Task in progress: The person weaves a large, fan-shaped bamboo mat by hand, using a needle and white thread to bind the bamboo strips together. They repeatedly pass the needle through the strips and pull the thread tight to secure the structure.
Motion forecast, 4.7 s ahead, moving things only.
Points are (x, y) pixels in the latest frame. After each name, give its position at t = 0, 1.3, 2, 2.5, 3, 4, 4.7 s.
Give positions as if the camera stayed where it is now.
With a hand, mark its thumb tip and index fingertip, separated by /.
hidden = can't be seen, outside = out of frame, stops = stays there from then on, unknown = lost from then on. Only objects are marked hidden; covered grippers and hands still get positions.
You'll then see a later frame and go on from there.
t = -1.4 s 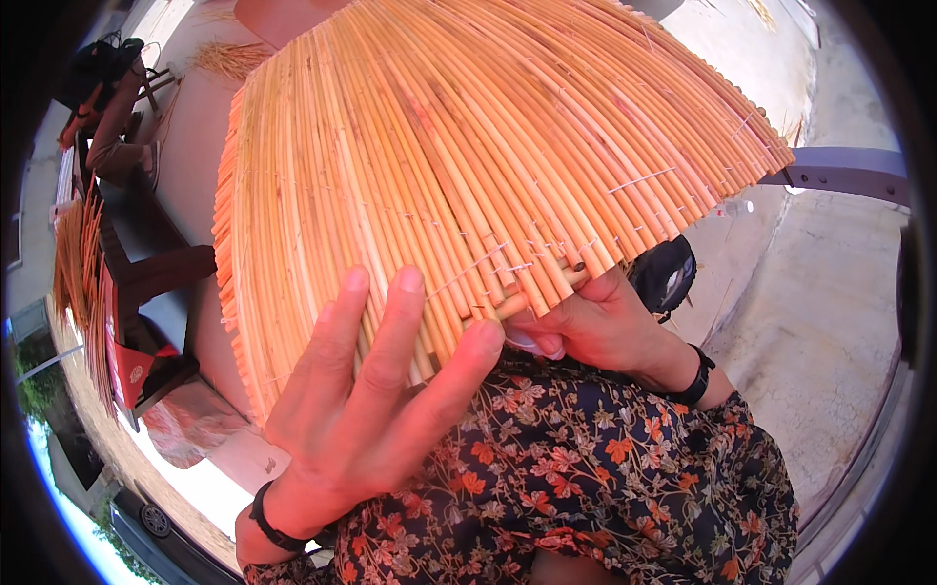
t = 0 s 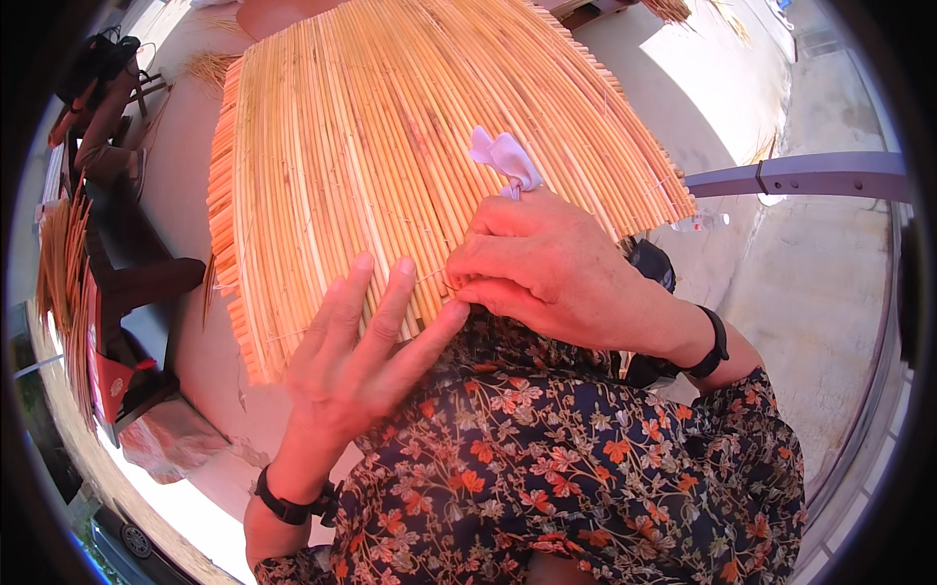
bamboo strip mat: (410, 146) (402, 121) (371, 165) (380, 145) (380, 152) (399, 139) (402, 132)
needle with white thread: (451, 284) (448, 67) (440, 141) (344, 226) (349, 234) (372, 227) (366, 230)
left hand: (413, 337)/(450, 305) (383, 308)/(423, 278) (348, 277)/(376, 266) (352, 271)/(355, 247) (346, 270)/(347, 247) (434, 272)/(429, 258) (398, 278)/(399, 247)
right hand: (487, 289)/(479, 272) (473, 15)/(471, 37) (441, 101)/(442, 124) (387, 247)/(364, 238) (395, 251)/(368, 239) (399, 243)/(375, 237) (407, 245)/(388, 238)

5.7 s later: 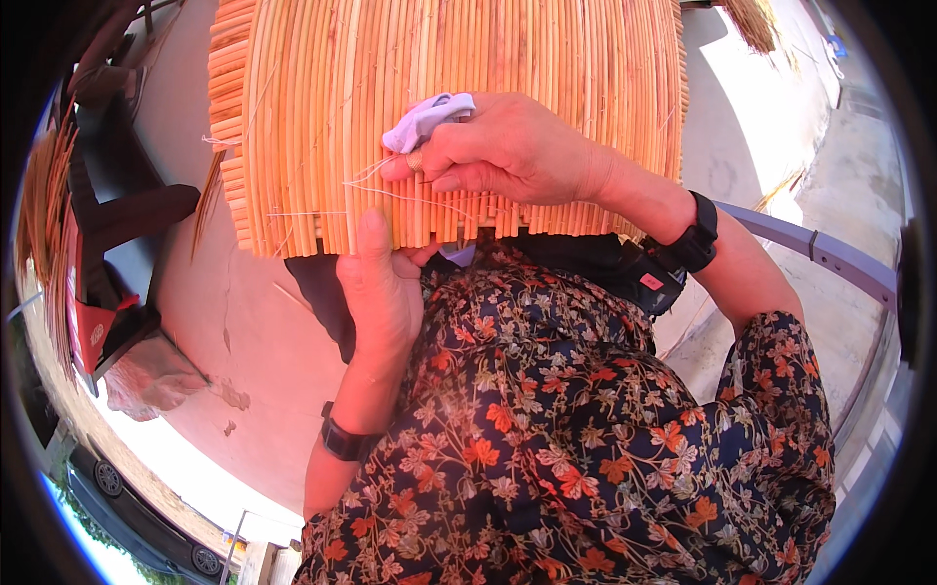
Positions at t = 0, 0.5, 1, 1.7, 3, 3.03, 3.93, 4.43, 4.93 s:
bamboo strip mat: (442, 70) (446, 55) (447, 65) (447, 63) (470, 69) (469, 68) (462, 75) (467, 72) (456, 73)
needle with white thread: (395, 164) (320, 143) (288, 116) (282, 111) (463, 199) (463, 198) hidden hidden hidden
left hand: (367, 211)/(382, 177) (370, 211)/(393, 186) (389, 214)/(411, 183) (386, 219)/(401, 202) (382, 212)/(387, 189) (382, 212)/(386, 189) (393, 206)/(406, 185) (391, 281)/(390, 259) (391, 200)/(424, 177)
right hand: (438, 189)/(418, 176) (348, 148)/(350, 143) (321, 144)/(315, 133) (316, 145)/(316, 131) (491, 194)/(489, 188) (490, 193)/(489, 188) (444, 220)/(445, 205) (441, 217)/(429, 204) (436, 214)/(435, 200)

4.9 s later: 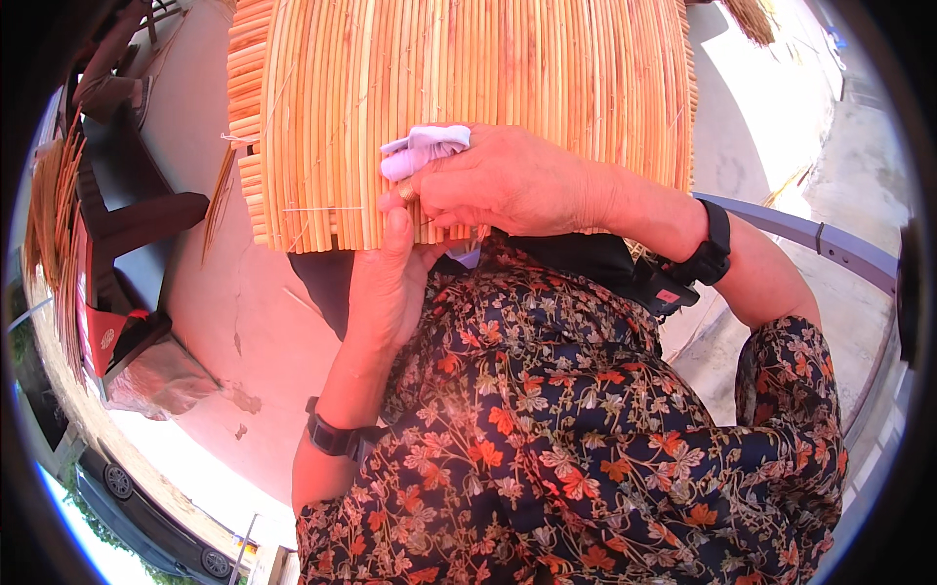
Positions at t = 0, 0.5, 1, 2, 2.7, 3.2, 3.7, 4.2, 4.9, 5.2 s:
bamboo strip mat: (457, 76) (461, 89) (496, 87) (485, 63) (461, 76) (458, 76) (453, 76) (487, 57) (412, 68) (424, 64)
needle with white thread: hidden (549, 78) (606, 354) (697, 59) (504, 178) (503, 179) (481, 186) (480, 176) (452, 184) (450, 186)
left hand: (394, 203)/(428, 180) (428, 203)/(403, 167) (415, 177)/(406, 146) (425, 156)/(415, 138) (422, 161)/(424, 150) (423, 164)/(407, 142) (431, 174)/(409, 153) (420, 163)/(407, 132) (398, 173)/(392, 149) (405, 173)/(393, 145)
right hand: (439, 216)/(438, 202) (560, 84)/(558, 102) (673, 384)/(660, 383) (717, 39)/(703, 41) (544, 193)/(552, 192) (542, 194)/(552, 191) (518, 205)/(528, 199) (524, 198)/(529, 186) (487, 168)/(494, 143) (517, 209)/(498, 153)

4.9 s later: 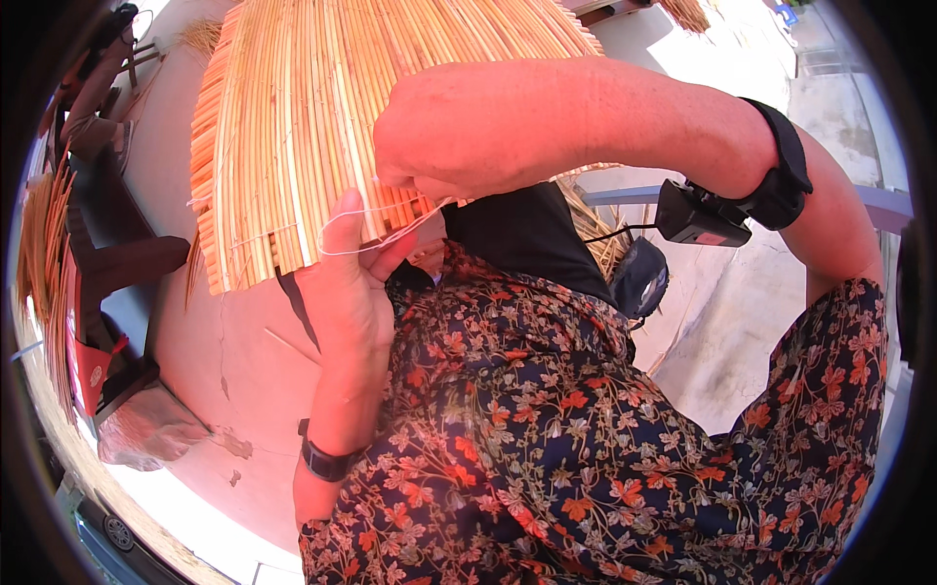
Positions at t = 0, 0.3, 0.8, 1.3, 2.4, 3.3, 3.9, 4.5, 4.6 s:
bamboo strip mat: (359, 102) (368, 98) (360, 93) (406, 88) (386, 56) (414, 76) (417, 91) (396, 104) (398, 102)
needle with white thread: (398, 203) (397, 205) (362, 204) (393, 187) stops
black smartphone: hidden hidden hidden hidden hidden (651, 286) (664, 279) (452, 230) (450, 243)
left hand: (351, 199)/(347, 180) (357, 199)/(347, 175) (348, 193)/(337, 172) (314, 197)/(319, 185) (254, 201)/(262, 192) (291, 199)/(299, 186) (323, 194)/(333, 181) (344, 182)/(337, 163) (347, 179)/(343, 159)
right hand: (428, 185)/(434, 162) (462, 221)/(438, 171) (422, 197)/(412, 182) (601, 180)/(605, 158) (600, 293)/(602, 291) (629, 293)/(643, 286) (691, 318)/(658, 289) (485, 316)/(492, 190) (487, 325)/(486, 203)

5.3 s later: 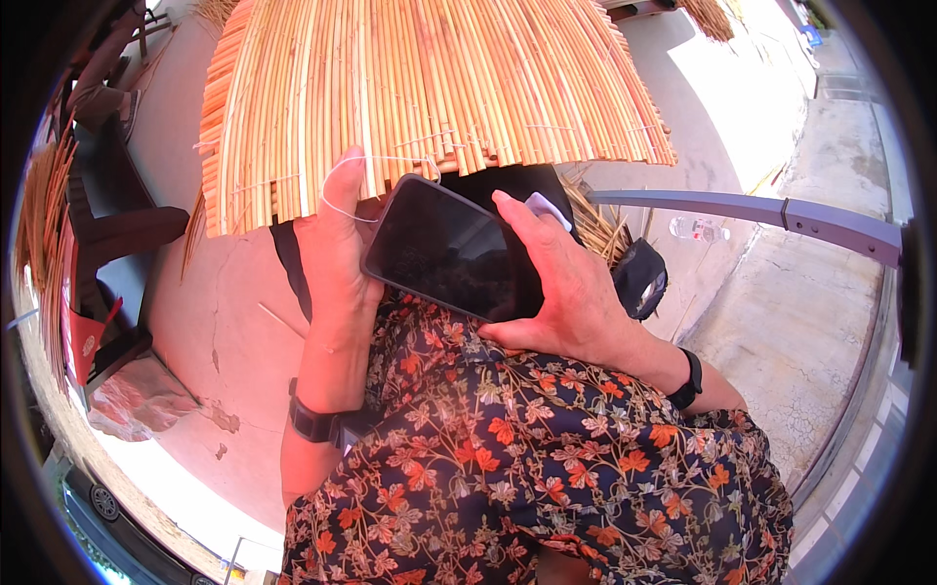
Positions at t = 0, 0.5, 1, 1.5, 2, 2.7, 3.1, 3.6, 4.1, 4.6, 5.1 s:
bamboo strip mat: (410, 73) (412, 73) (442, 77) (450, 56) (443, 64) (463, 72) (427, 88) (420, 91) (405, 89) (404, 88) (410, 93)
needle with white thread: (410, 159) (410, 159) (410, 159) (410, 159) (410, 159) (410, 159) (438, 223) (445, 231) (459, 234) (437, 205) (441, 215)
black smartphone: (454, 249) (457, 252) (570, 250) (662, 313) (629, 285) hidden hidden hidden hidden hidden hidden
left hand: (352, 158)/(360, 142) (353, 154)/(356, 135) (345, 160)/(350, 143) (314, 163)/(319, 151) (332, 162)/(337, 150) (323, 189)/(356, 173) (335, 221)/(357, 197) (352, 218)/(368, 198) (358, 210)/(377, 196) (361, 204)/(370, 191) (368, 209)/(369, 195)
right hand: (497, 330)/(503, 202) (499, 321)/(508, 201) (590, 307)/(605, 211) (645, 325)/(668, 321) (624, 289)/(644, 275) (498, 214)/(479, 214) (456, 250)/(446, 208) (450, 252)/(447, 221) (472, 233)/(472, 255) (586, 232)/(541, 202) (452, 234)/(449, 202)

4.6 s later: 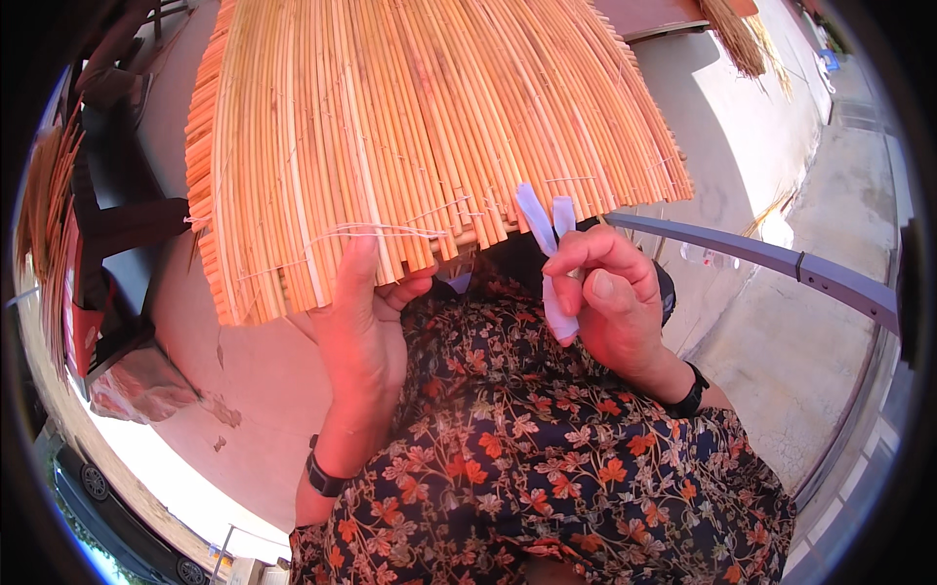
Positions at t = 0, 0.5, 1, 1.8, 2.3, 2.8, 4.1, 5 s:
bamboo strip mat: (403, 117) (408, 122) (452, 141) (468, 137) (450, 132) (440, 143) (454, 143) (452, 139)
needle with white thread: (432, 234) (437, 239) (427, 289) (418, 270) hidden hidden hidden hidden
left hand: (359, 233)/(369, 216) (366, 239)/(368, 220) (335, 287)/(366, 261) (335, 274)/(355, 240) (345, 262)/(388, 251) (366, 267)/(398, 255) (380, 261)/(400, 242) (390, 318)/(408, 285)
right hand: (570, 271)/(530, 237) (448, 255)/(446, 223) (485, 285)/(459, 257) (596, 202)/(550, 171) (645, 178)/(612, 157) (482, 282)/(508, 314) (478, 283)/(494, 297) (487, 277)/(467, 271)

